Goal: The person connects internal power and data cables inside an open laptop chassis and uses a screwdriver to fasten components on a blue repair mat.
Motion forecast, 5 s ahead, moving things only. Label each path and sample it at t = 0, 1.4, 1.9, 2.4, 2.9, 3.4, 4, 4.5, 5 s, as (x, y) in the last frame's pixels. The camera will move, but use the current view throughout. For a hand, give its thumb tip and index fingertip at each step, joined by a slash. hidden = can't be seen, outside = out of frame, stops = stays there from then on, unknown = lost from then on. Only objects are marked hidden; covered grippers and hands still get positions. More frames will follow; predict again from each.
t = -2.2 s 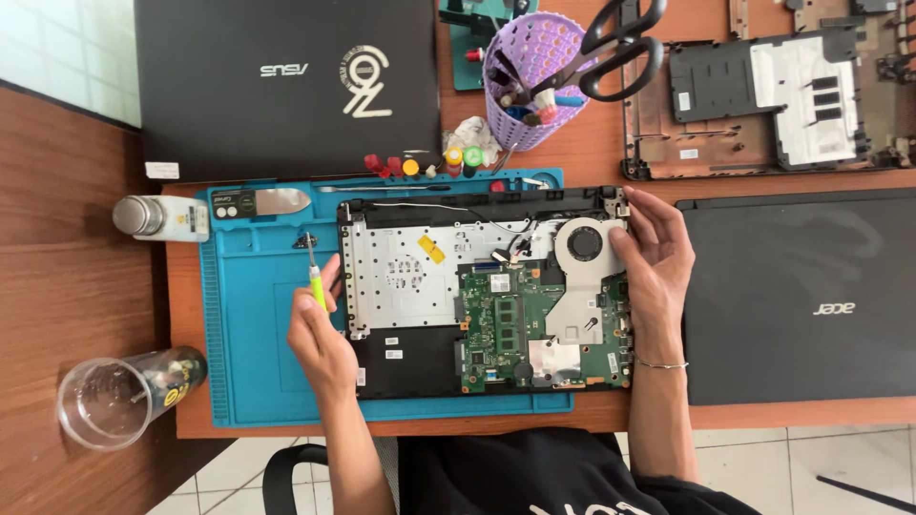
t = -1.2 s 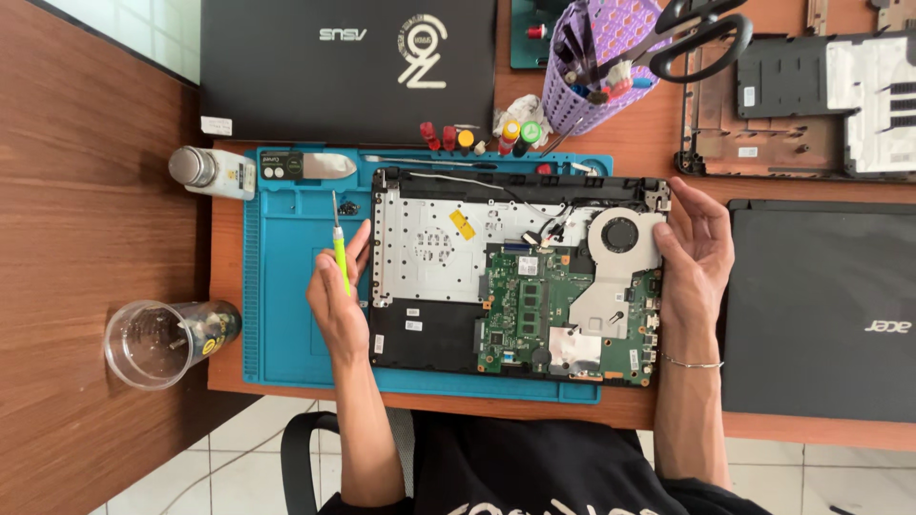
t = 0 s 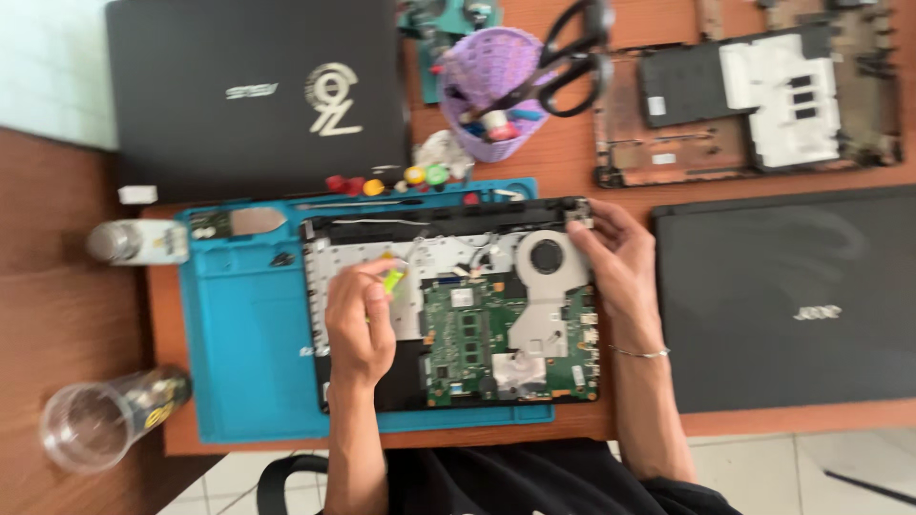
yellow-green screwdriver: (396, 275) (271, 306) (482, 244) hidden hidden hidden hidden hidden hidden
left hand: (370, 281)/(380, 293) (263, 314)/(290, 313) (477, 257)/(458, 252) (533, 227)/(525, 227) (552, 234)/(556, 229) (567, 224)/(578, 211) (566, 233)/(575, 219) (571, 228)/(577, 215) (566, 229)/(570, 221)
right hand: (572, 225)/(578, 202) (560, 230)/(569, 206) (570, 224)/(566, 205) (557, 238)/(567, 194) (557, 248)/(567, 198) (561, 246)/(572, 223) stops

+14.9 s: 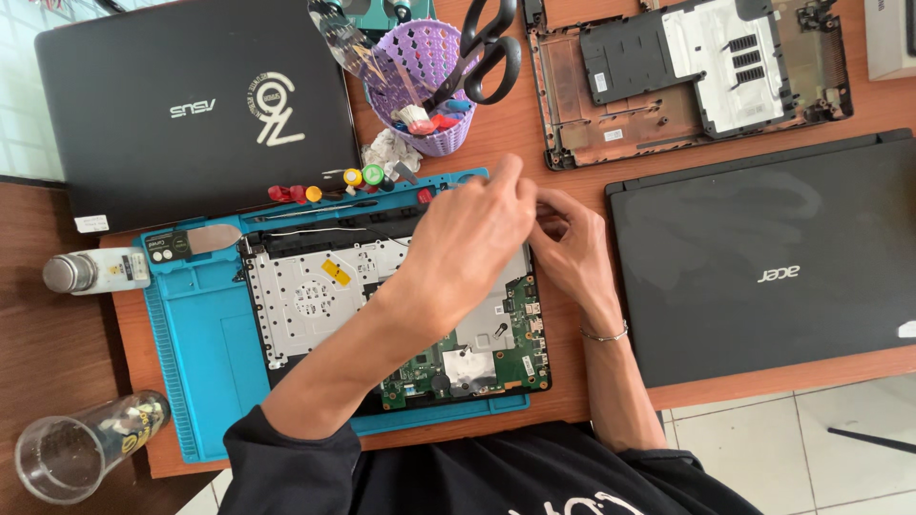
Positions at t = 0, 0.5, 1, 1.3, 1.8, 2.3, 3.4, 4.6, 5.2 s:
yellow-green screwdriver: hidden hidden hidden hidden hidden hidden hidden (454, 221) (437, 232)
left hand: (495, 219)/(501, 206) (522, 213)/(521, 207) (521, 216)/(526, 202) (515, 210)/(518, 200) (517, 215)/(517, 211) (505, 214)/(506, 203) (498, 223)/(503, 207) (458, 222)/(437, 222) (440, 234)/(425, 235)
right hand: (522, 218)/(523, 194) (516, 223)/(529, 204) (518, 224)/(531, 208) (520, 223)/(526, 203) (518, 222)/(525, 200) (519, 220)/(523, 200) (522, 221)/(522, 197) (512, 222)/(507, 202) (505, 227)/(504, 210)

